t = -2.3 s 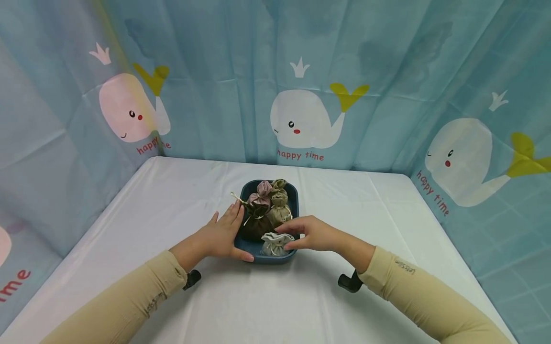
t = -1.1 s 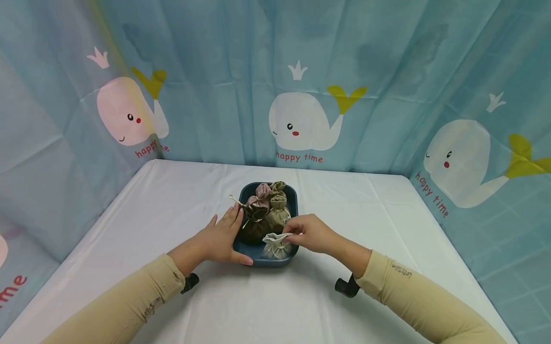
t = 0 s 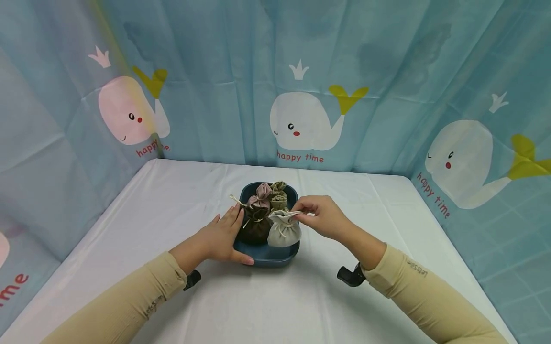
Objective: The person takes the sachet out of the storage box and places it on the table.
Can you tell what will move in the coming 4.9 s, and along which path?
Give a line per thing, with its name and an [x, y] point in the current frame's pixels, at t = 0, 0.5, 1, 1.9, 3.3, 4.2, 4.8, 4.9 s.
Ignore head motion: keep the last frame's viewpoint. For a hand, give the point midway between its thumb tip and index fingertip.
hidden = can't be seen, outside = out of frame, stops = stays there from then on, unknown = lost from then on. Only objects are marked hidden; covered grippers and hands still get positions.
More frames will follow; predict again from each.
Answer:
light gray drawstring sachet: [284, 229] [297, 213] [317, 202] [322, 203] stops
right hand: [285, 219] [302, 202] [321, 191] [324, 194] [325, 192] [299, 187] [272, 192] [266, 195]

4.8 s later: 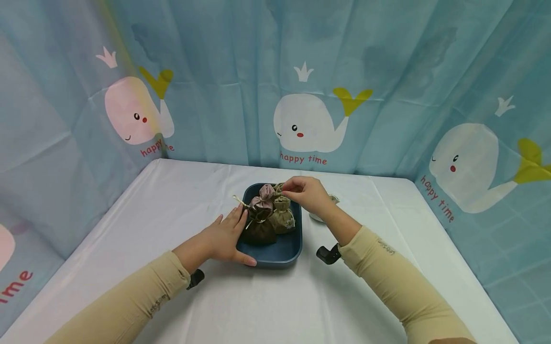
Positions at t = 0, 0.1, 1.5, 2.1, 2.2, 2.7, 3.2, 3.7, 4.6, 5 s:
dark brown drawstring sachet: [259, 229] [259, 229] [262, 230] [263, 221] [263, 219] [270, 210] [281, 203] [296, 199] [325, 205] [329, 213]
right hand: [275, 193] [269, 196] [258, 216] [264, 205] [265, 204] [273, 194] [286, 187] [305, 184] [334, 191] [337, 199]

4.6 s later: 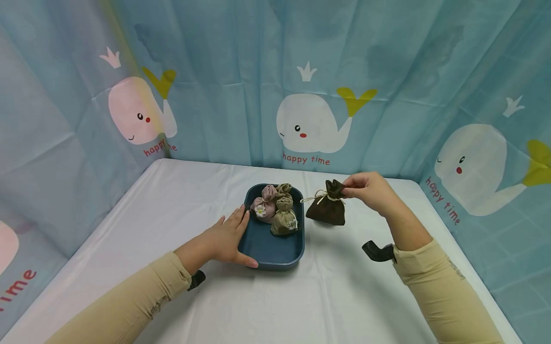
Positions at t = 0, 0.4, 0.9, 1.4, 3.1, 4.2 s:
dark brown drawstring sachet: [328, 206] [332, 215] [329, 221] [324, 227] [321, 230] [321, 230]
right hand: [337, 192] [340, 201] [336, 209] [332, 215] [331, 203] [292, 195]

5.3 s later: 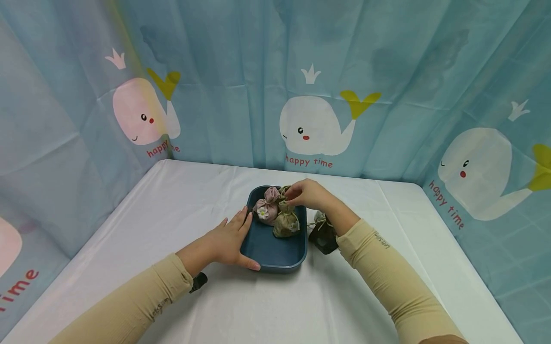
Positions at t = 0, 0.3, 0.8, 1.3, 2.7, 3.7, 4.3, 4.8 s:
khaki sachet with flower: [286, 222] [286, 222] [286, 224] [286, 224] [293, 209] [323, 193] [341, 193] [359, 194]
right hand: [279, 202] [279, 206] [279, 210] [282, 210] [294, 193] [330, 173] [352, 173] [370, 174]

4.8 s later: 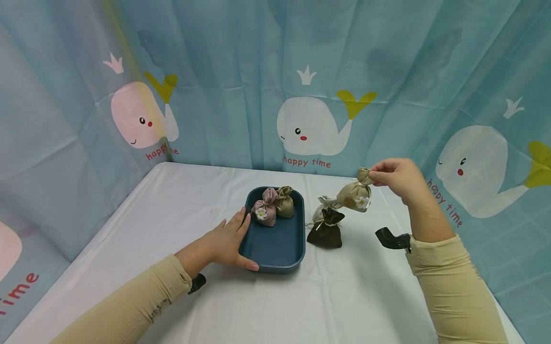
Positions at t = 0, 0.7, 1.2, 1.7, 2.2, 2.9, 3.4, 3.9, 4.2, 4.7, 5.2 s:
khaki sachet with flower: [356, 193] [363, 203] [361, 211] [354, 217] stops
right hand: [366, 173] [373, 186] [370, 195] [361, 202] [357, 205] [358, 204] [358, 203] [360, 200] [360, 197] [350, 187] [329, 181]

